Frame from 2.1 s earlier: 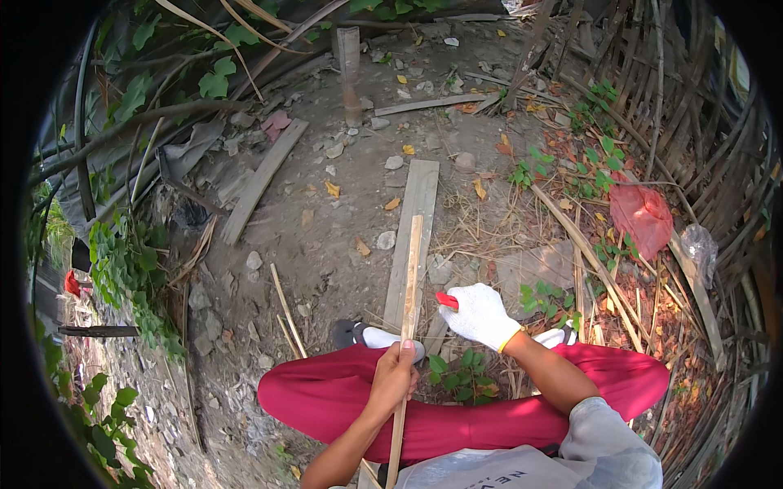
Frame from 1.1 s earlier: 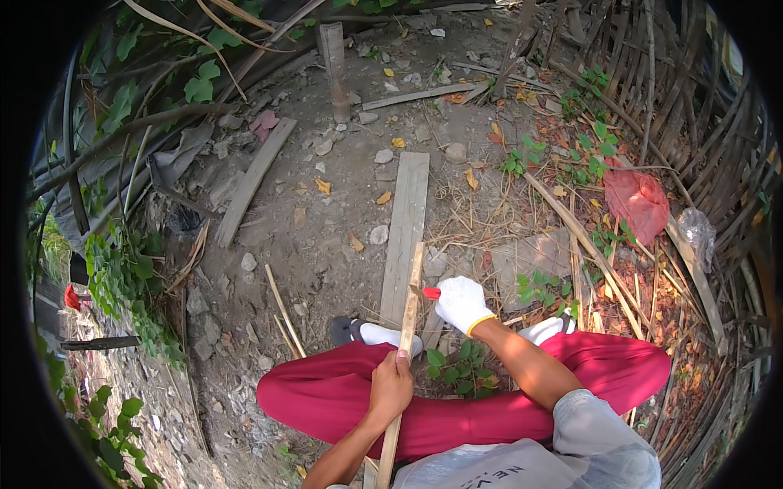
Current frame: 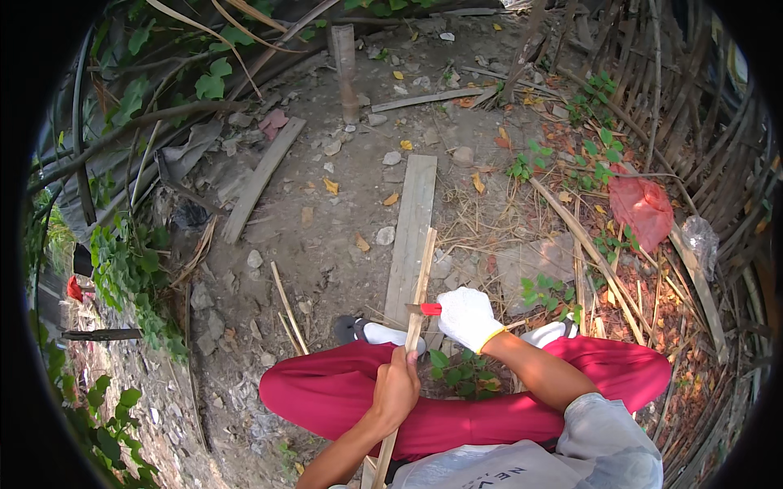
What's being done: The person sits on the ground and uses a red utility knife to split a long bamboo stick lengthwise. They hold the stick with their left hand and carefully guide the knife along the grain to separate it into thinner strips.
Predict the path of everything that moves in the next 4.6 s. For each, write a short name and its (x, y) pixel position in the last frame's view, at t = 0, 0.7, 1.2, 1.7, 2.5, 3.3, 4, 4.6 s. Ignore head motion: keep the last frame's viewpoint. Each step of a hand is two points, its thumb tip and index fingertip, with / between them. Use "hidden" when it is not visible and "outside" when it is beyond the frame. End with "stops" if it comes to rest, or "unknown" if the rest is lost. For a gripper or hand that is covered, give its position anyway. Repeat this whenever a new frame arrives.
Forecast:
long bamboo strip: (410, 345) (399, 349) (402, 344) (443, 376) (407, 346) (382, 361) (412, 352) (398, 343)
red utility knife: (432, 309) (471, 260) (424, 316) (478, 258) (423, 303) (466, 274) (444, 271) (430, 309)
left hand: (414, 354)/(410, 356) (400, 356)/(402, 364) (405, 348)/(402, 355) (430, 393)/(424, 395) (412, 354)/(408, 360) (381, 368)/(390, 377) (410, 354)/(418, 370) (391, 339)/(400, 359)
right hand: (447, 311)/(447, 312) (479, 273)/(480, 270) (439, 319)/(441, 318) (488, 261)/(492, 263) (439, 301)/(443, 302) (468, 289)/(470, 283) (459, 281)/(462, 283) (441, 318)/(442, 313)

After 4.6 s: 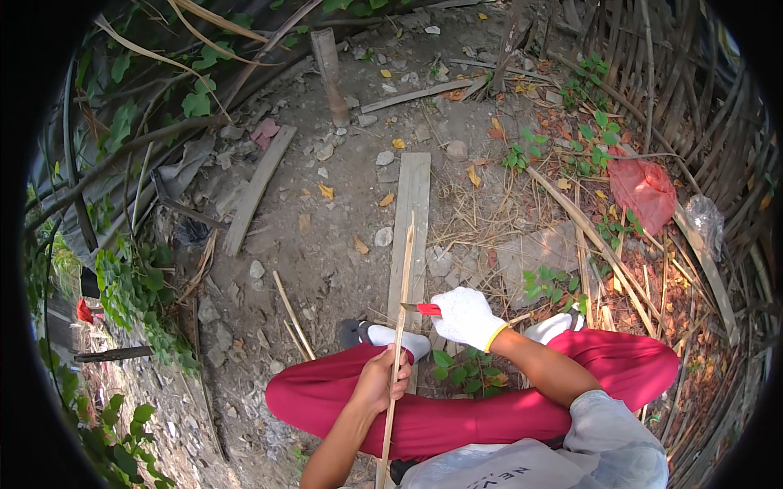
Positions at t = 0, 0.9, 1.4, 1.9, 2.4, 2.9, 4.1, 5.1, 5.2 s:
long bamboo strip: (398, 346) (409, 366) (403, 348) (407, 347) (411, 362) (405, 351) (407, 355) (425, 361) (424, 361)
red utility knife: (429, 309) (483, 244) (427, 315) (427, 316) (488, 243) (424, 319) (482, 264) (490, 256) (489, 256)
left hand: (391, 342)/(401, 362) (417, 399)/(410, 404) (420, 369)/(407, 368) (415, 369)/(411, 371) (423, 401)/(411, 402) (418, 380)/(404, 379) (418, 413)/(392, 405) (425, 331)/(418, 315) (427, 312)/(424, 300)
right hand: (440, 318)/(441, 313) (491, 259)/(494, 257) (444, 321)/(445, 319) (444, 322)/(447, 321) (494, 255)/(496, 255) (441, 325)/(444, 325) (455, 280)/(463, 282) (459, 260)/(458, 260) (460, 259)/(460, 260)

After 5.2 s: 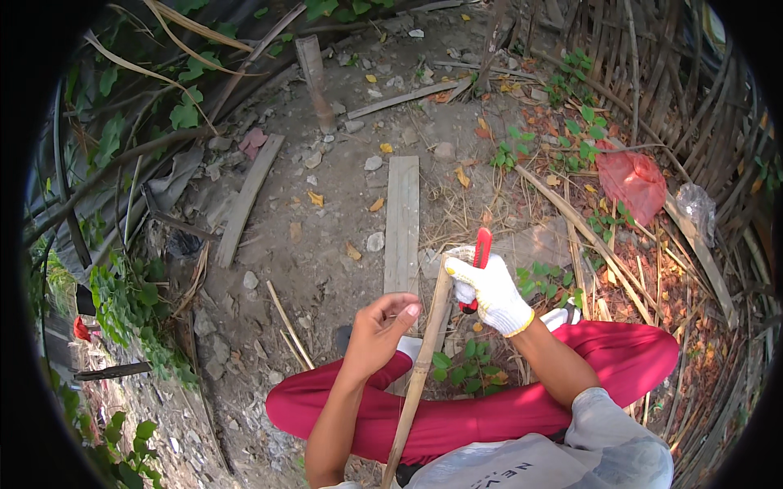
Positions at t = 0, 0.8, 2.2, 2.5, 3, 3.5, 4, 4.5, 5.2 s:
long bamboo strip: (422, 363) (427, 360) (427, 367) (428, 368) (427, 370) (429, 366) (424, 352) (408, 331) (411, 335)
red utility knife: (481, 256) (488, 256) (490, 258) (492, 256) (494, 253) (493, 251) (502, 248) (441, 298) (428, 291)
left hand: (422, 315)/(418, 303) (443, 267)/(445, 268) (421, 378)/(417, 366) (406, 373)/(405, 376) (336, 468)/(332, 462) (386, 436)/(368, 427) (417, 412)/(418, 402) (401, 348)/(420, 355) (401, 330)/(418, 358)
right hand: (452, 260)/(452, 261) (457, 261)/(458, 265) (459, 265)/(459, 263) (463, 262)/(463, 263) (465, 258)/(467, 261) (465, 257)/(465, 256) (476, 251)/(470, 252) (434, 301)/(451, 300) (432, 295)/(445, 295)

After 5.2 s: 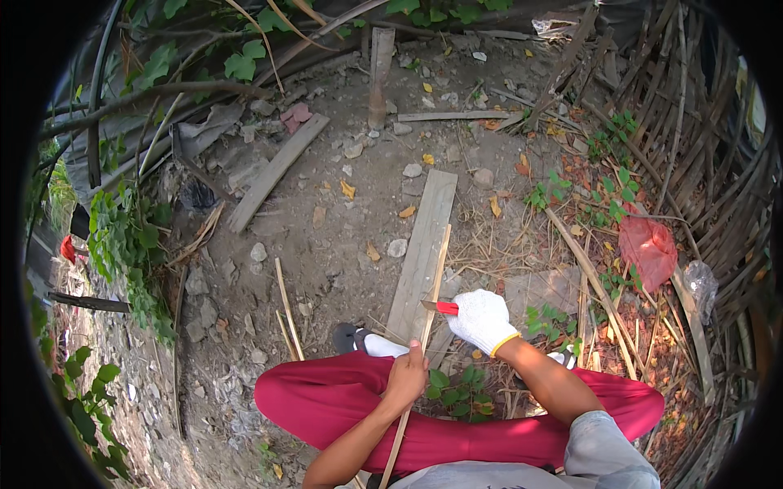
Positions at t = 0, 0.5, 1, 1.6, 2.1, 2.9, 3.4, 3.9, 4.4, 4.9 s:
long bamboo strip: (422, 347) (419, 374) (403, 342) (396, 334) (429, 345) (431, 353) (428, 350) (416, 364) (425, 350) (416, 359)
red utility knife: (448, 308) (477, 252) (483, 306) (489, 342) (473, 305) (475, 306) (470, 306) (447, 315) (464, 297) (454, 280)
left hand: (414, 340)/(424, 371) (403, 375)/(406, 405) (397, 330)/(401, 364) (391, 313)/(397, 347) (422, 338)/(432, 366) (430, 339)/(439, 360) (426, 334)/(432, 358) (415, 352)/(418, 368) (421, 344)/(432, 351) (420, 354)/(425, 366)
right hand: (451, 313)/(463, 315) (485, 262)/(489, 264) (466, 313)/(482, 319) (476, 345)/(484, 358) (463, 308)/(482, 313) (469, 312)/(484, 315) (468, 311)/(481, 314) (456, 321)/(465, 322) (459, 300)/(473, 309) (465, 286)/(472, 287)

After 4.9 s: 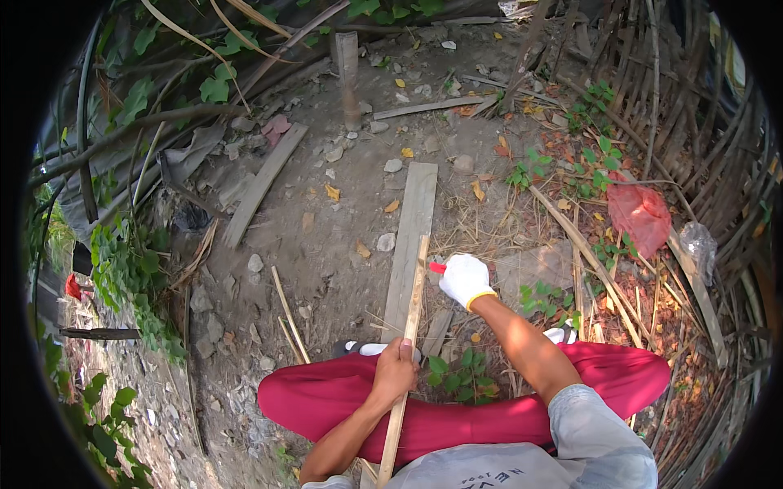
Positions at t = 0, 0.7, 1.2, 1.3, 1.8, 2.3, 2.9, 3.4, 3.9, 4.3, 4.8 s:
long bamboo strip: (407, 348) (386, 351) (406, 342) (406, 345) (405, 346) (406, 348) (406, 361) (409, 345) (410, 346) (415, 362) (407, 348)
red utility knife: (438, 268) (486, 228) (431, 296) (430, 299) (466, 242) (433, 300) (446, 240) (455, 289) (431, 299) (484, 241) (433, 300)
left hand: (410, 343)/(417, 354) (385, 335)/(392, 347) (403, 337)/(410, 348) (404, 342)/(410, 353) (400, 337)/(408, 351) (404, 340)/(411, 355) (400, 348)/(404, 362) (406, 336)/(412, 350) (426, 355)/(416, 363) (426, 379)/(420, 381) (423, 366)/(413, 368)
right hand: (450, 273)/(457, 273) (490, 237)/(495, 236) (437, 303)/(444, 302) (437, 302)/(444, 301) (461, 257)/(471, 259) (444, 303)/(451, 302) (454, 246)/(458, 247) (455, 295)/(464, 296) (444, 301)/(450, 301) (485, 259)/(492, 259) (445, 305)/(452, 305)

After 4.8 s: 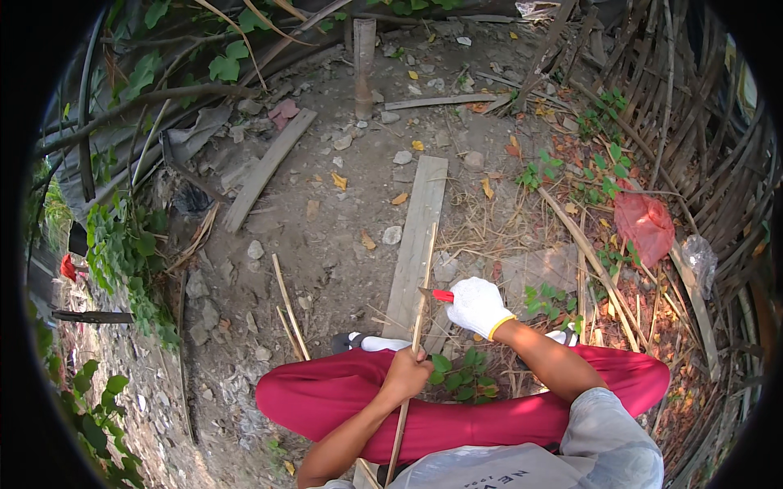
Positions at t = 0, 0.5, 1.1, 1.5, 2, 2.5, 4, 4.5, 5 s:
long bamboo strip: (415, 345) (421, 352) (417, 345) (435, 369) (420, 346) (414, 339) (409, 346) (399, 360) (415, 344)
red utility knife: (443, 296) (446, 279) (445, 302) (476, 264) (466, 294) (446, 303) (434, 313) (480, 241) (449, 301)
left hand: (429, 363)/(420, 365) (436, 378)/(429, 379) (427, 370)/(419, 369) (442, 390)/(434, 392) (435, 362)/(427, 378) (414, 351)/(422, 362) (403, 356)/(410, 369) (389, 381)/(398, 398) (416, 367)/(418, 367)
right hand: (455, 302)/(461, 302) (470, 274)/(473, 274) (457, 305)/(464, 304) (487, 275)/(491, 276) (464, 304)/(473, 305) (447, 309)/(457, 312) (440, 317)/(447, 318) (481, 260)/(487, 260) (446, 308)/(455, 309)

